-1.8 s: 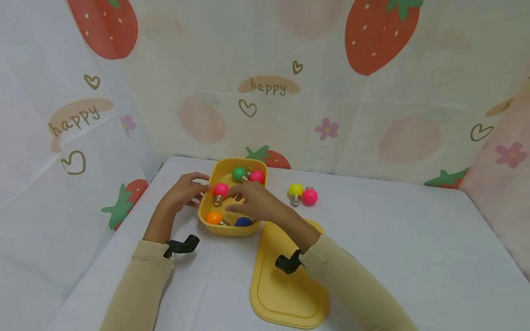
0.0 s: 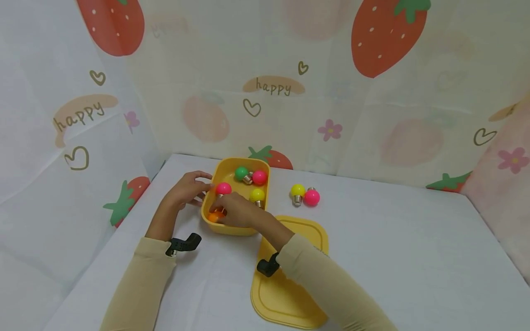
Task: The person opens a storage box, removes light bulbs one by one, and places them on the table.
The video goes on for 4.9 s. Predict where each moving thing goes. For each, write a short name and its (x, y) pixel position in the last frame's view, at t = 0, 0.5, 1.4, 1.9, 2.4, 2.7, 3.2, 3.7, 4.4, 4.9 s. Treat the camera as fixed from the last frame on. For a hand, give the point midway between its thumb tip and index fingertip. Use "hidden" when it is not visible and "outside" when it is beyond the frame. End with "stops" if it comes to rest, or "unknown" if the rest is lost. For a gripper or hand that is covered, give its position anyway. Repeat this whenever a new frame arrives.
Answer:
orange light bulb: (215, 216) (219, 213) (240, 206) (250, 204) (260, 199) (270, 195) (277, 193) (284, 190) (296, 185) (304, 182)
right hand: (214, 214) (217, 207) (236, 201) (247, 197) (257, 194) (264, 189) (272, 187) (280, 184) (291, 180) (298, 178)

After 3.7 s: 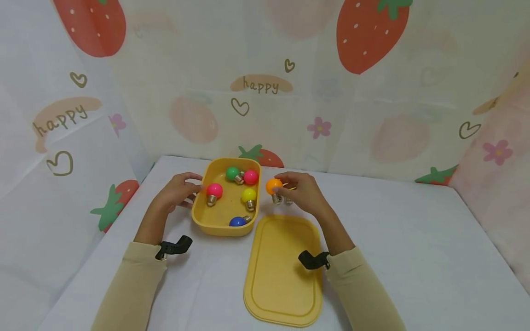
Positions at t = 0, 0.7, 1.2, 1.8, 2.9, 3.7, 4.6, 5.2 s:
orange light bulb: (274, 188) (286, 183) (294, 180) (305, 179) (318, 186) (320, 190) stops
right hand: (270, 183) (281, 178) (289, 176) (300, 174) (313, 181) (314, 184) (318, 172) (304, 171)

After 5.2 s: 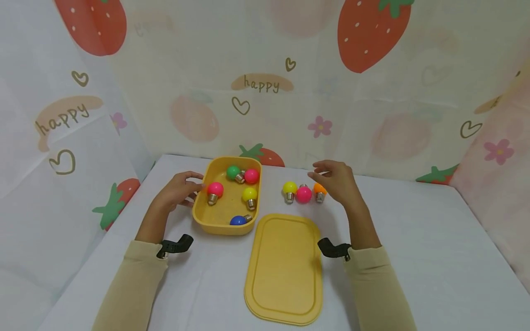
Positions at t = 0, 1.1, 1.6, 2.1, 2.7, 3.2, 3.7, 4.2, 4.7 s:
blue light bulb: (239, 221) (239, 221) (239, 221) (239, 221) (238, 220) (231, 218) (233, 200) (254, 194) (264, 191)
right hand: (305, 170) (261, 186) (243, 202) (237, 211) (234, 217) (229, 216) (231, 199) (252, 192) (262, 188)

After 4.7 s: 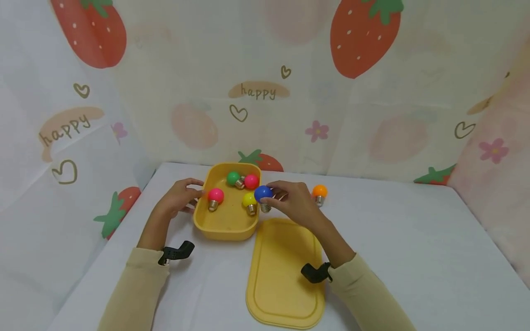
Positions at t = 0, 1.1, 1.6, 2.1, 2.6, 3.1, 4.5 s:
blue light bulb: (263, 196) (302, 178) (318, 176) (335, 180) (338, 187) (337, 193) (333, 195)
right hand: (261, 193) (298, 176) (312, 173) (328, 176) (334, 183) (333, 189) (337, 185)

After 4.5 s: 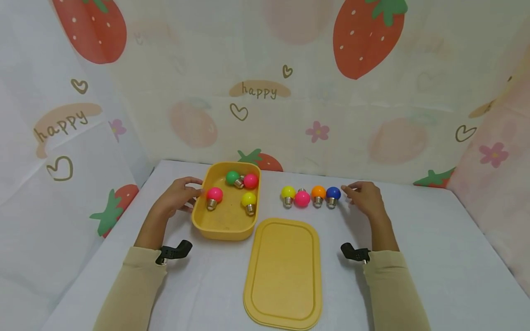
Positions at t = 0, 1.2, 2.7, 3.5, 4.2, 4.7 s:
right hand: (336, 187) (299, 180) (223, 190) (215, 192) (213, 196) (218, 195)

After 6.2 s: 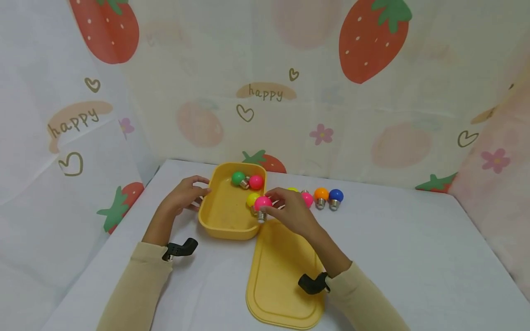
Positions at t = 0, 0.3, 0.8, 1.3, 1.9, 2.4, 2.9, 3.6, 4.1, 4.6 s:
pink light bulb: (263, 207) (271, 204) (282, 202) (290, 203) (297, 204) stops
right hand: (260, 200) (267, 198) (278, 196) (287, 197) (293, 199) (295, 201) (296, 201) (297, 201) (311, 187) (312, 180)

